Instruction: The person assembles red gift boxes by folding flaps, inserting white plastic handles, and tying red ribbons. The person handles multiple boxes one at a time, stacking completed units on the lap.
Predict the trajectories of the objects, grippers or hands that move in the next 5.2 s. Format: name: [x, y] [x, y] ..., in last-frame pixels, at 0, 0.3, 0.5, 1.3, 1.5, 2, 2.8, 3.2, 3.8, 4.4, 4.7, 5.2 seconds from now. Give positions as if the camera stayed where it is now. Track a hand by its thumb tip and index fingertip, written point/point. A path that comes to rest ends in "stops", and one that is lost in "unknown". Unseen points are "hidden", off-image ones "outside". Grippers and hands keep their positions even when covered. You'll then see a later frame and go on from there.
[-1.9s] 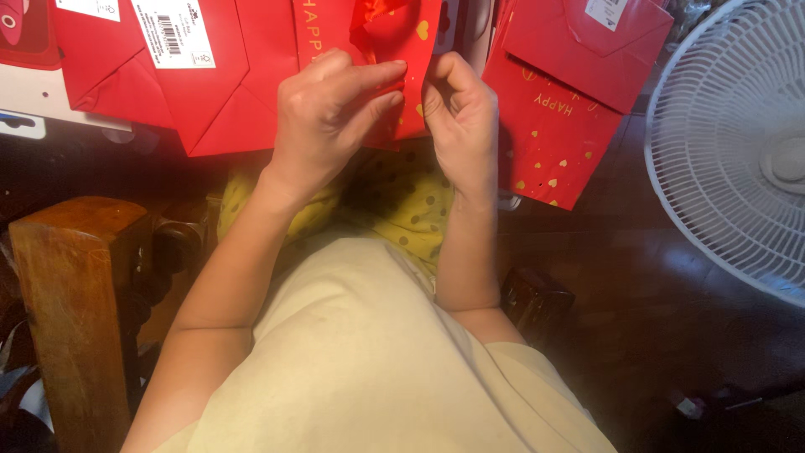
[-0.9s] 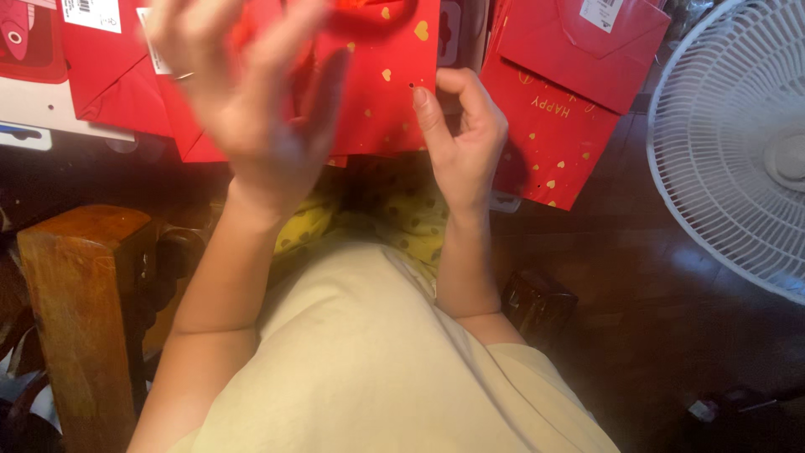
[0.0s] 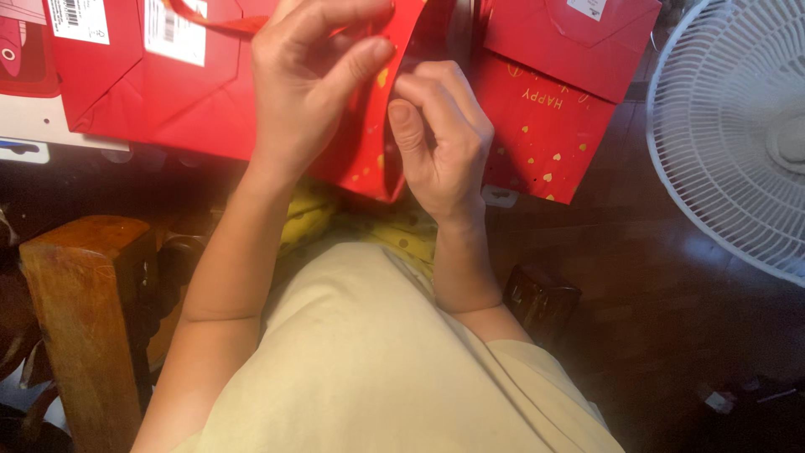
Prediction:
red gift bag with gold hearts: [270, 76] [268, 74] [265, 72] [271, 73] [277, 69] [285, 48] [292, 28] [292, 28] [295, 30] [342, 35] [348, 25] [332, 41]
red ribbon handle: [239, 25] [249, 22] [252, 23] [257, 26] [258, 24] [263, 14] [360, 84] hidden hidden hidden hidden hidden
red ribbon handle: hidden hidden hidden hidden hidden hidden hidden outside outside [494, 20] [530, 72] [448, 75]
left hand: [385, 38]/[370, 11] [368, 29]/[366, 26] [382, 58]/[374, 28] [387, 73]/[380, 49] [388, 63]/[381, 47] [403, 77]/[401, 53] [357, 86]/[354, 58] unknown
right hand: [394, 96]/[399, 86] [412, 68]/[423, 34] [408, 59]/[408, 42] [415, 66]/[415, 54] [451, 72]/[427, 44] [449, 80]/[462, 45] [404, 73]/[415, 72] [400, 40]/[402, 12] [448, 43]/[450, 29] [494, 84]/[510, 61] [474, 113]/[484, 104] [452, 136]/[438, 132]

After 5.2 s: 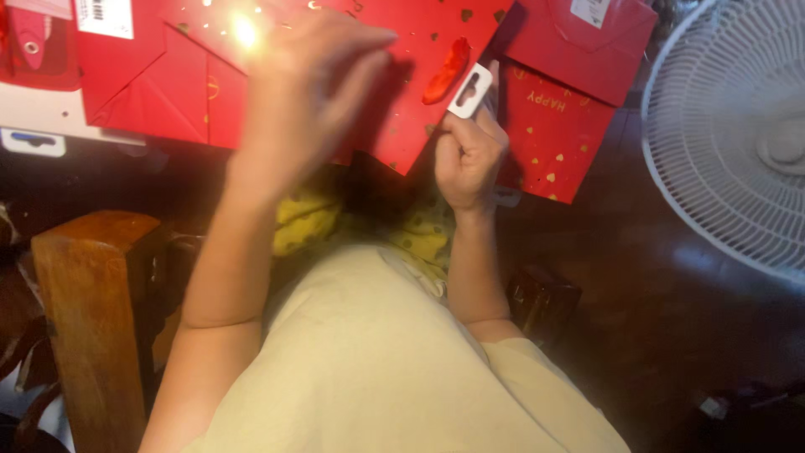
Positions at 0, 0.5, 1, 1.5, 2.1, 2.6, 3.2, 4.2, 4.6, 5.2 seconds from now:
red gift bag with gold hearts: [333, 38] [325, 41] [328, 33] [326, 37] [321, 40] [306, 36] [305, 37] [273, 26] [273, 26] [311, 8]
red ribbon handle: [447, 72] [443, 60] [447, 67] [378, 193] [401, 116] [361, 127] [361, 124] [304, 93] [300, 83] [367, 79]
left hand: [376, 63]/[365, 51] [442, 90]/[419, 60] [436, 91]/[415, 84] [392, 130]/[379, 132] [402, 119]/[388, 107] [378, 96]/[367, 89] [350, 110]/[341, 108] [348, 94]/[334, 91] [333, 74]/[314, 75] [339, 82]/[336, 68]
right hand: [451, 131]/[437, 127] [463, 99]/[464, 89] [456, 88]/[484, 54] [449, 71]/[468, 49] [446, 88]/[468, 44] [438, 109]/[434, 66] [403, 128]/[405, 115] [372, 114]/[385, 97] [378, 103]/[387, 81] [389, 79]/[401, 71]

